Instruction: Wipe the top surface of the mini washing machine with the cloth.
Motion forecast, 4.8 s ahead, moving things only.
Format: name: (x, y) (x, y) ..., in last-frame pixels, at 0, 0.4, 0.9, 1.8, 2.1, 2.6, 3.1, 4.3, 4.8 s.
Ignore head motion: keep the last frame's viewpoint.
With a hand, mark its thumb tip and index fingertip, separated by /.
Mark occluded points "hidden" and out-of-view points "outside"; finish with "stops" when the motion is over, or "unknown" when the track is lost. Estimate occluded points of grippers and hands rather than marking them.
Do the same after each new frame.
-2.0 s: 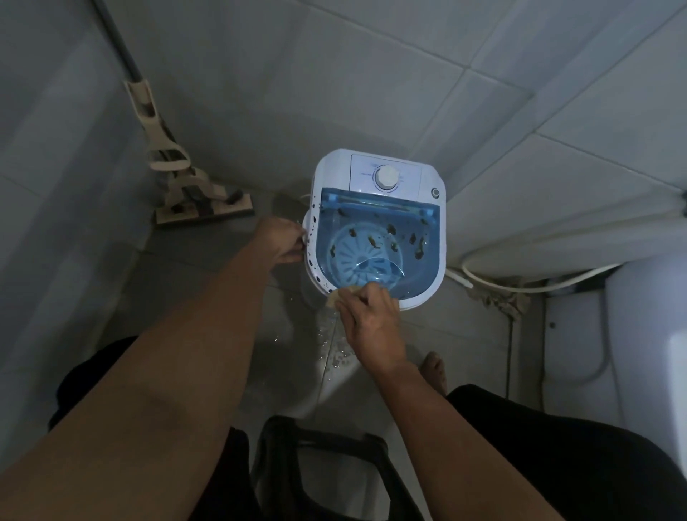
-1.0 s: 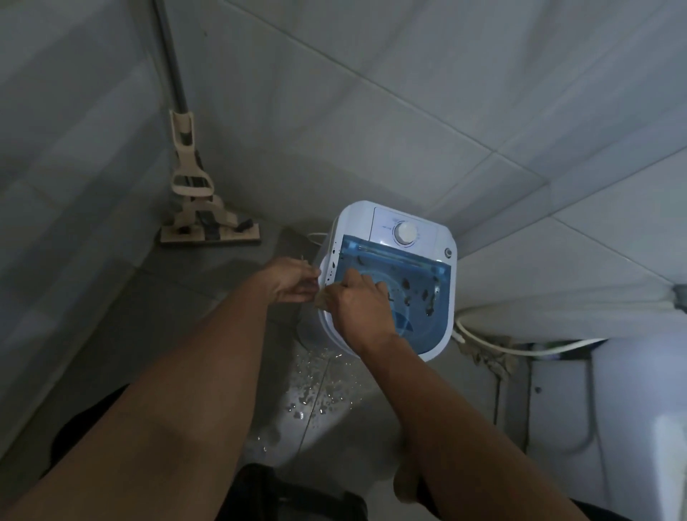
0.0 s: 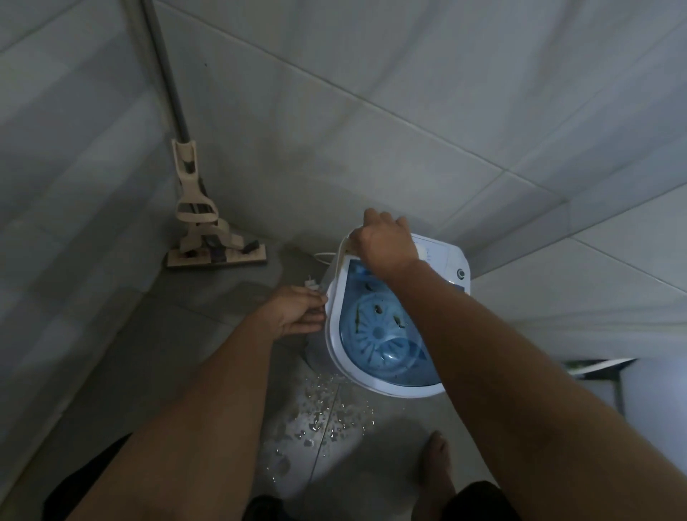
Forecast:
brown cloth: (349, 245) (338, 267) (340, 234) (339, 278) (336, 263) (330, 305) (329, 277) (339, 281) (318, 356)
right hand: (368, 250)/(358, 240) (359, 278)/(350, 271) (345, 232)/(344, 231) (347, 273)/(344, 273) (342, 259)/(344, 258) (339, 302)/(332, 296) (335, 274)/(335, 266) (359, 311)/(349, 300) (326, 370)/(325, 366)

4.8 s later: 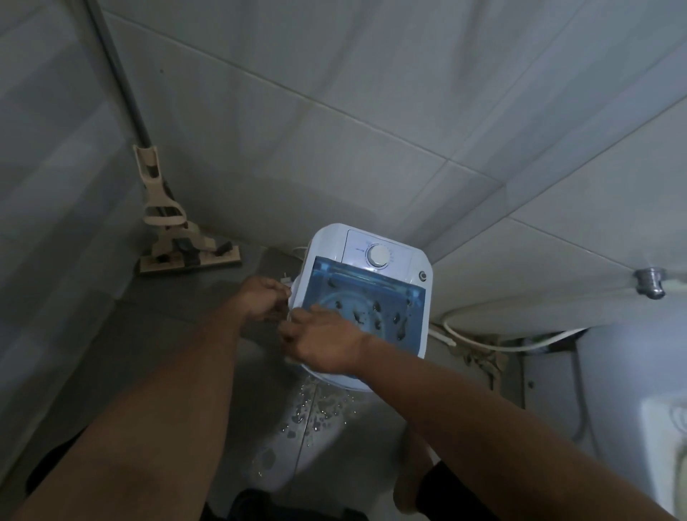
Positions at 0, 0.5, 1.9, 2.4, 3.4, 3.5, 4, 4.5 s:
brown cloth: (288, 342) (339, 264) (334, 262) (316, 349) (320, 314) (305, 308) (408, 312) (316, 309)
right hand: (295, 354)/(295, 351) (346, 263)/(340, 257) (338, 263)/(334, 260) (320, 349)/(313, 338) (326, 314)/(323, 307) (313, 308)/(308, 302) (415, 318)/(414, 305) (324, 310)/(322, 298)

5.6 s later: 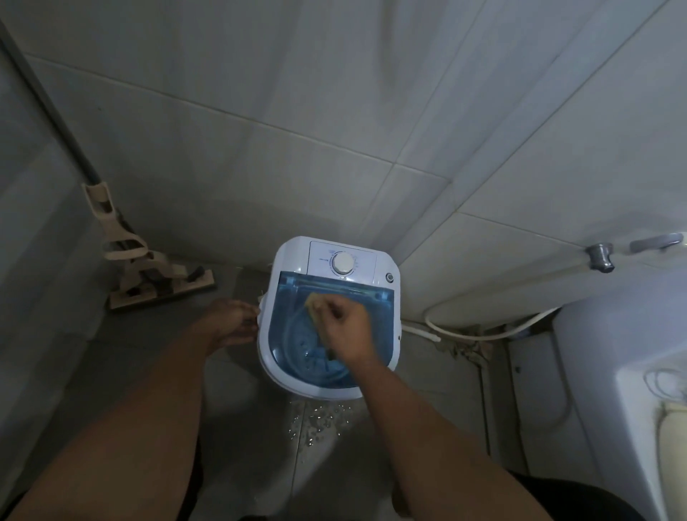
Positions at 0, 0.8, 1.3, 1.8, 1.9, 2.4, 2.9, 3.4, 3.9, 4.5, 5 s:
brown cloth: (317, 316) (391, 343) (393, 362) (286, 383) (268, 389) (371, 362) (262, 366) (393, 350) (297, 302) (375, 309) (289, 348)
right hand: (316, 301)/(312, 300) (393, 351)/(389, 339) (396, 367)/(392, 356) (291, 386)/(286, 377) (280, 385)/(268, 389) (373, 368)/(371, 358) (270, 366)/(263, 364) (399, 329)/(395, 328) (296, 280)/(294, 283) (378, 310)/(374, 308) (280, 359)/(273, 348)

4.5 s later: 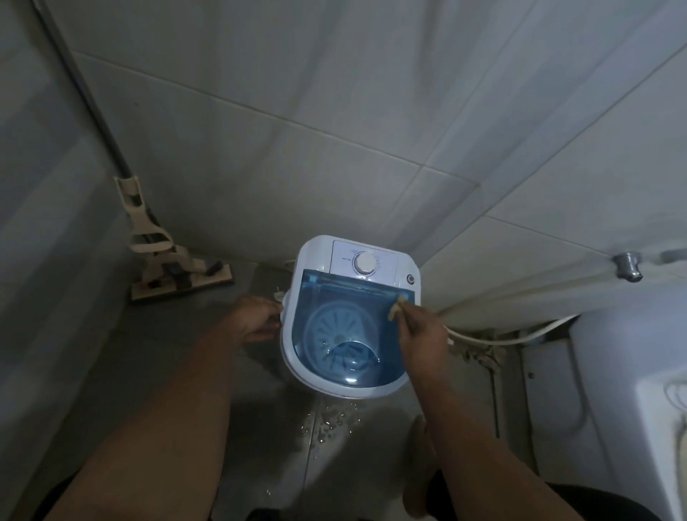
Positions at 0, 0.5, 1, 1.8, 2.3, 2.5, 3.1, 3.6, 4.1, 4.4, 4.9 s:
brown cloth: (396, 309) (313, 345) (390, 306) (370, 384) (307, 375) (285, 372) (273, 326) (291, 269) (298, 261) (285, 321) (388, 321)
right hand: (400, 311)/(396, 309) (303, 356)/(297, 345) (391, 306)/(387, 299) (371, 366)/(369, 360) (310, 387)/(305, 373) (286, 382)/(286, 370) (281, 333)/(279, 323) (302, 268)/(298, 263) (301, 263)/(298, 261) (290, 326)/(285, 319) (399, 306)/(392, 303)

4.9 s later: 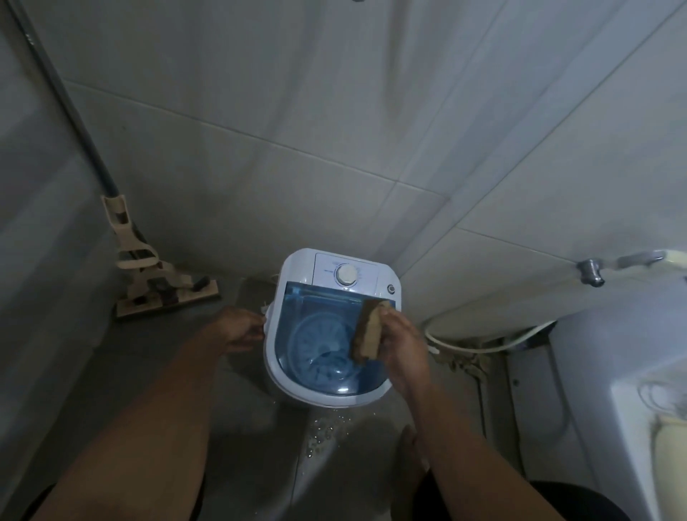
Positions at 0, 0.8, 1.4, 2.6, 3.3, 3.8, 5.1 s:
brown cloth: (368, 330) (321, 307) (337, 305) (306, 289) (293, 269) (285, 261) (295, 461)
right hand: (378, 314)/(372, 312) (321, 305)/(318, 303) (337, 311)/(341, 299) (305, 300)/(306, 286) (300, 281)/(301, 265) (294, 270)/(290, 261) (285, 483)/(282, 470)

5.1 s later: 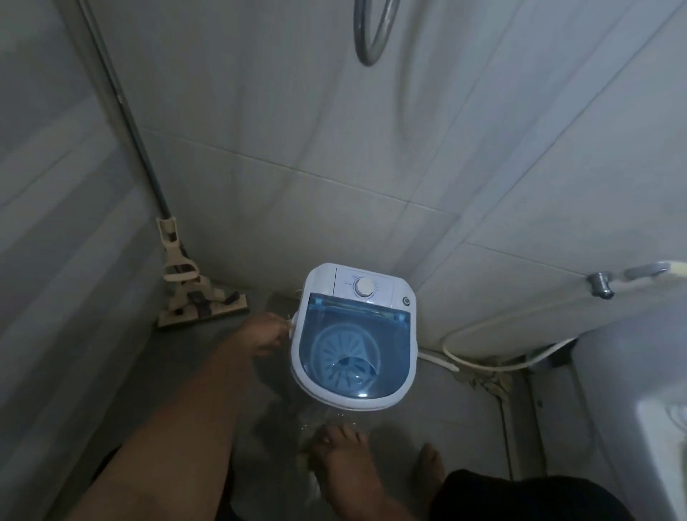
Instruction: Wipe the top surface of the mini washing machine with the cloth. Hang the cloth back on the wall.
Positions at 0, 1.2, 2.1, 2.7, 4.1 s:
brown cloth: (316, 457) (467, 309) (336, 154) outside outside
left hand: (291, 331)/(294, 333) (448, 266)/(444, 271) (273, 56)/(278, 74) unknown
right hand: (306, 476)/(303, 465) (521, 263)/(475, 267) (419, 63)/(379, 87) outside unknown

